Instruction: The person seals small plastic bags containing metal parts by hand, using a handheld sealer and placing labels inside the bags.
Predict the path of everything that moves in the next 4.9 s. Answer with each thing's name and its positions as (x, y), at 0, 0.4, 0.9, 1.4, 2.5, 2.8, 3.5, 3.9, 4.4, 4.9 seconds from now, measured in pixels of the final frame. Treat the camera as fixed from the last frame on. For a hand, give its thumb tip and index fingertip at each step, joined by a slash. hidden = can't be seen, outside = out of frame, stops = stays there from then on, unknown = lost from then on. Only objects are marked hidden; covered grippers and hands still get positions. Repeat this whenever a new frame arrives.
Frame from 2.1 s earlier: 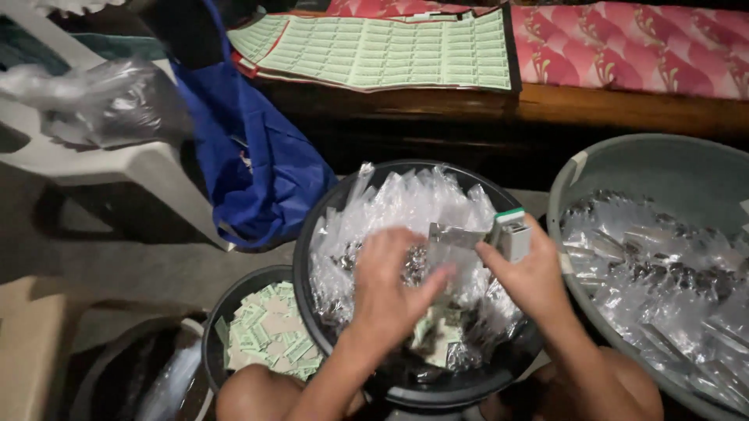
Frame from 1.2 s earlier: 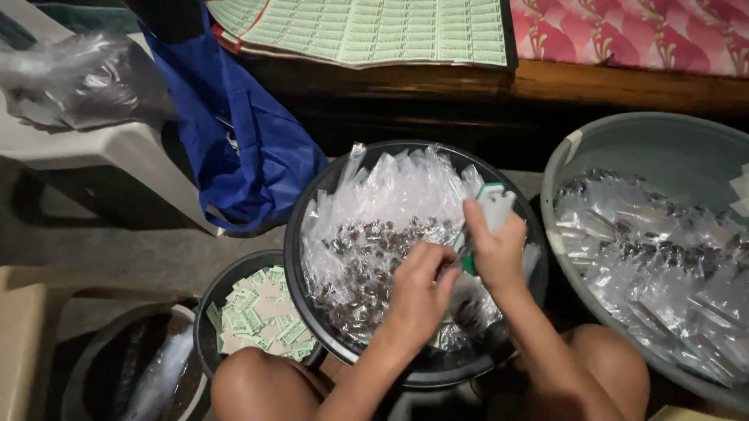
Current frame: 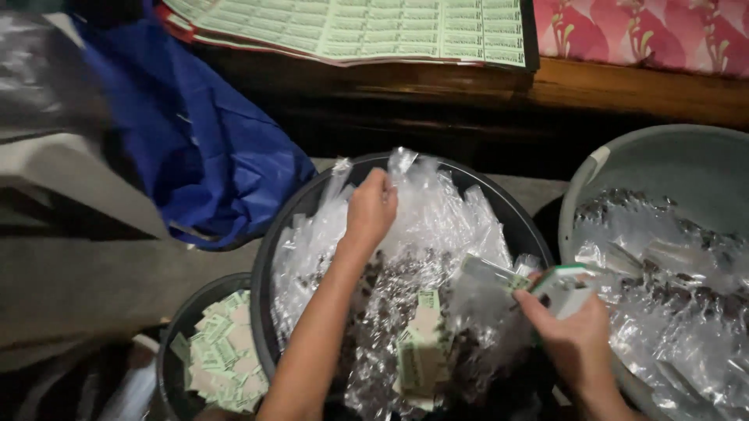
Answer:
green and white stapler: (564, 290) (508, 297) (555, 349) (617, 345) (610, 296) (539, 322) (539, 326) (553, 333) outside hidden
bunch of small plastic bags with label: (489, 306) (466, 367) outside outside (449, 402) (465, 378) (465, 390) (494, 398) (570, 322) (676, 323)
left hand: (390, 192)/(384, 190) (444, 286)/(427, 266) (459, 402)/(481, 399) (442, 357)/(437, 333) (434, 342)/(419, 320) (475, 378)/(426, 306) (446, 344)/(435, 273) (483, 367)/(494, 310) (501, 359)/(502, 316) (413, 357)/(390, 326)
right hand: (521, 303)/(533, 287) (453, 300)/(480, 289) (484, 373)/(513, 346) (539, 325)/(555, 314) (548, 269)/(550, 280) (486, 342)/(510, 326) (503, 359)/(519, 333) (524, 369)/(540, 329) (677, 293)/(705, 276) outside

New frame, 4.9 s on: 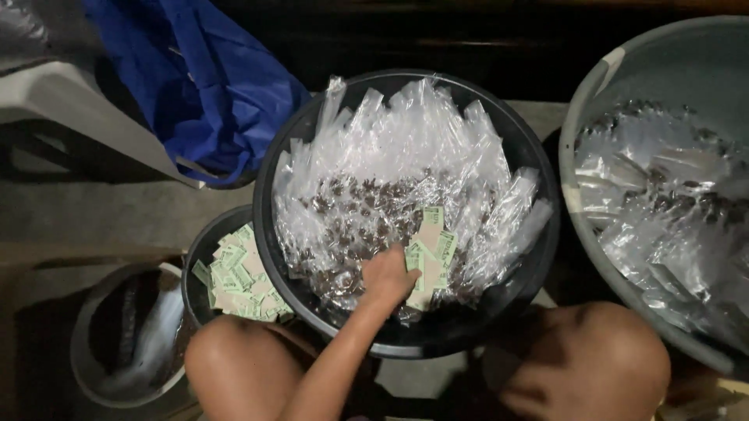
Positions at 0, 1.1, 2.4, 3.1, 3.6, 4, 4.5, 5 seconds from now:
green and white stapler: hidden (656, 174) (631, 208) (646, 162) (725, 164) (670, 175) (634, 189) (639, 214)
bunch of small plastic bags with label: hidden (566, 179) (505, 266) (529, 199) (623, 152) (556, 192) (518, 216) (516, 263)
left hand: (414, 274)/(392, 247) (456, 173)/(450, 172) (509, 237)/(517, 207) (534, 183)/(528, 161) (481, 177)/(472, 177) (481, 159)/(472, 160) (509, 234)/(471, 190) (509, 249)/(522, 220)
right hand: (544, 381)/(530, 391) (593, 185)/(624, 174) (559, 211)/(593, 197) (569, 167)/(590, 155) (666, 157)/(701, 145) (602, 180)/(638, 162) (554, 199)/(593, 183) (556, 234)/(594, 217)

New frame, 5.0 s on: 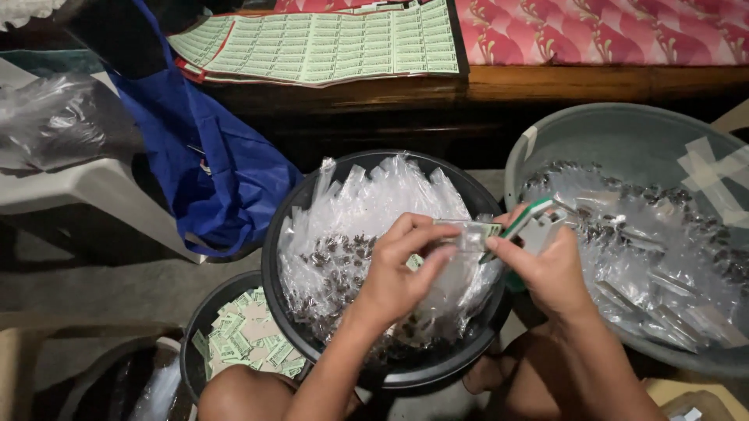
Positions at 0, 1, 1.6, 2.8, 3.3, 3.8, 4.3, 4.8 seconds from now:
green and white stapler: (535, 226) (547, 203) (609, 221) (521, 235) (528, 222) (483, 201) (471, 210) (492, 240)
bunch of small plastic bags with label: (466, 264) (485, 233) (524, 228) (456, 270) (446, 274) (448, 277) (448, 281) (441, 261)
left hand: (458, 252)/(461, 230) (483, 208)/(475, 194) (453, 237)/(448, 236) (462, 263)/(465, 235) (447, 251)/(437, 240) (442, 256)/(432, 243) (443, 263)/(434, 255) (463, 290)/(409, 226)
right hand: (490, 245)/(511, 232) (507, 215)/(529, 203) (569, 228)/(580, 216) (474, 243)/(501, 231) (494, 207)/(503, 208) (458, 188)/(469, 208) (450, 201)/(459, 216) (458, 256)/(476, 240)

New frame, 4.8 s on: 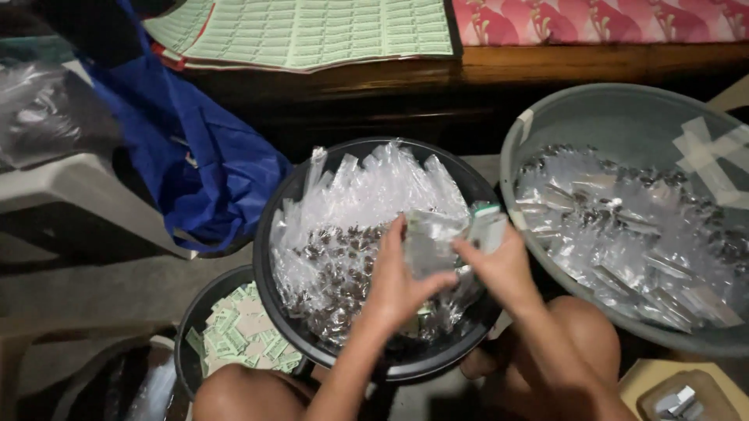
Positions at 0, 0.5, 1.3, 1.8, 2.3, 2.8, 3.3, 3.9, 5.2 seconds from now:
green and white stapler: (485, 228) (471, 236) (508, 212) (540, 217) (563, 220) (478, 209) (503, 200) (468, 192) (472, 223)
bunch of small plastic bags with label: (433, 251) (424, 267) (474, 271) (523, 231) (560, 200) hidden hidden hidden hidden
bunch of small plastic bags with label: hidden hidden hidden hidden hidden (434, 243) (448, 230) (413, 230) (427, 260)
left hand: (456, 281)/(399, 217) (422, 249)/(415, 221) (461, 304)/(457, 280) (384, 282)/(384, 274) (392, 305)/(380, 284) (399, 206)/(405, 197) (373, 184)/(370, 187) (410, 237)/(391, 214) (422, 246)/(419, 233)
right hand: (450, 245)/(469, 229) (456, 250)/(468, 230) (489, 241)/(502, 207) unknown

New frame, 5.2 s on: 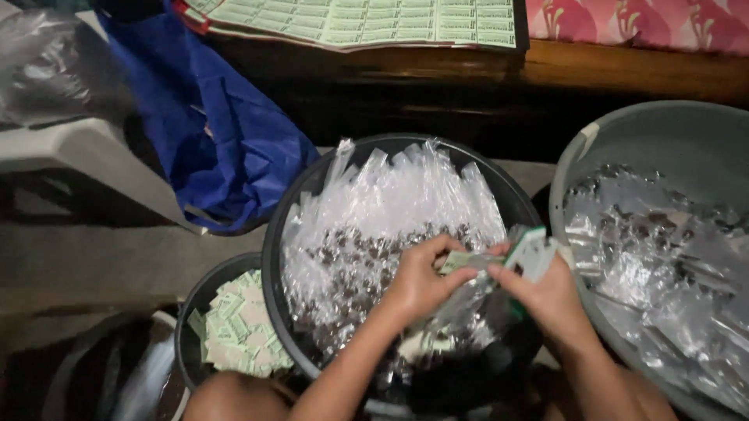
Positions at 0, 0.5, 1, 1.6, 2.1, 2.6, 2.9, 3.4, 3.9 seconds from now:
green and white stapler: (531, 255) (568, 255) (534, 247) (582, 270) (580, 273) (486, 249) (533, 257) (567, 243) (509, 252)
bunch of small plastic bags with label: (470, 290) (497, 270) (486, 274) (494, 326) (461, 318) (464, 332) (470, 293) (492, 264) (457, 282)
left hand: (468, 273)/(465, 258) (427, 183)/(424, 181) (457, 226)/(456, 215) (477, 297)/(498, 302) (451, 290)/(435, 257) (458, 311)/(462, 303) (451, 273)/(450, 257) (393, 204)/(390, 204) (436, 222)/(430, 220)
right hand: (498, 269)/(502, 254) (528, 259)/(538, 249) (504, 246)/(529, 243) (509, 294)/(535, 277) (515, 267)/(537, 263) (471, 244)/(474, 259) (503, 271)/(513, 254) (531, 254)/(545, 235) (474, 262)/(490, 248)

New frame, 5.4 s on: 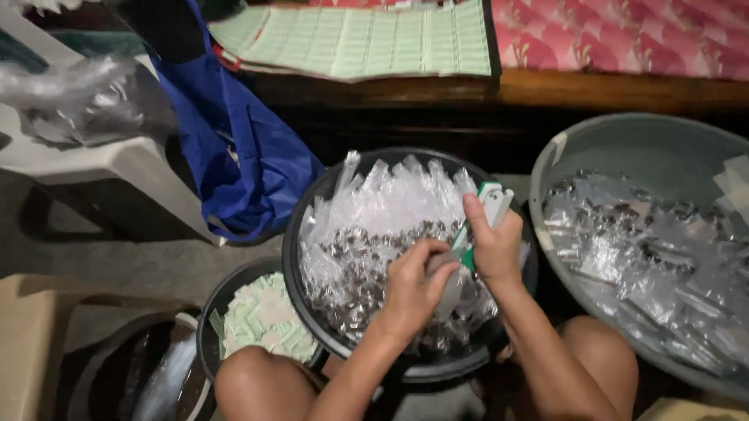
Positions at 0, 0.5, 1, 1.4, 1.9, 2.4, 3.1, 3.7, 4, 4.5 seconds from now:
green and white stapler: (488, 210) (496, 221) (489, 220) (488, 224) (518, 221) (476, 217) (491, 250) (469, 268) (477, 260) (484, 263)
bunch of small plastic bags with label: (447, 287) (456, 289) (458, 287) (464, 293) (448, 278) (454, 293) (439, 277) (435, 288) (420, 285) (426, 276)
left hand: (460, 267)/(453, 251) (456, 272)/(447, 262) (481, 290)/(454, 249) (476, 284)/(461, 258) (435, 267)/(427, 255) (452, 275)/(445, 266) (419, 260)/(404, 249) (421, 275)/(426, 262) (425, 273)/(422, 243) (406, 233)/(406, 210)
right hand: (466, 201)/(473, 223) (470, 211)/(483, 228) (461, 213)/(473, 225) (464, 217)/(474, 228) (494, 208)/(503, 219) (456, 205)/(464, 228) (460, 268)/(474, 255) (454, 280)/(460, 263) (452, 280)/(465, 265) (458, 284)/(472, 270)

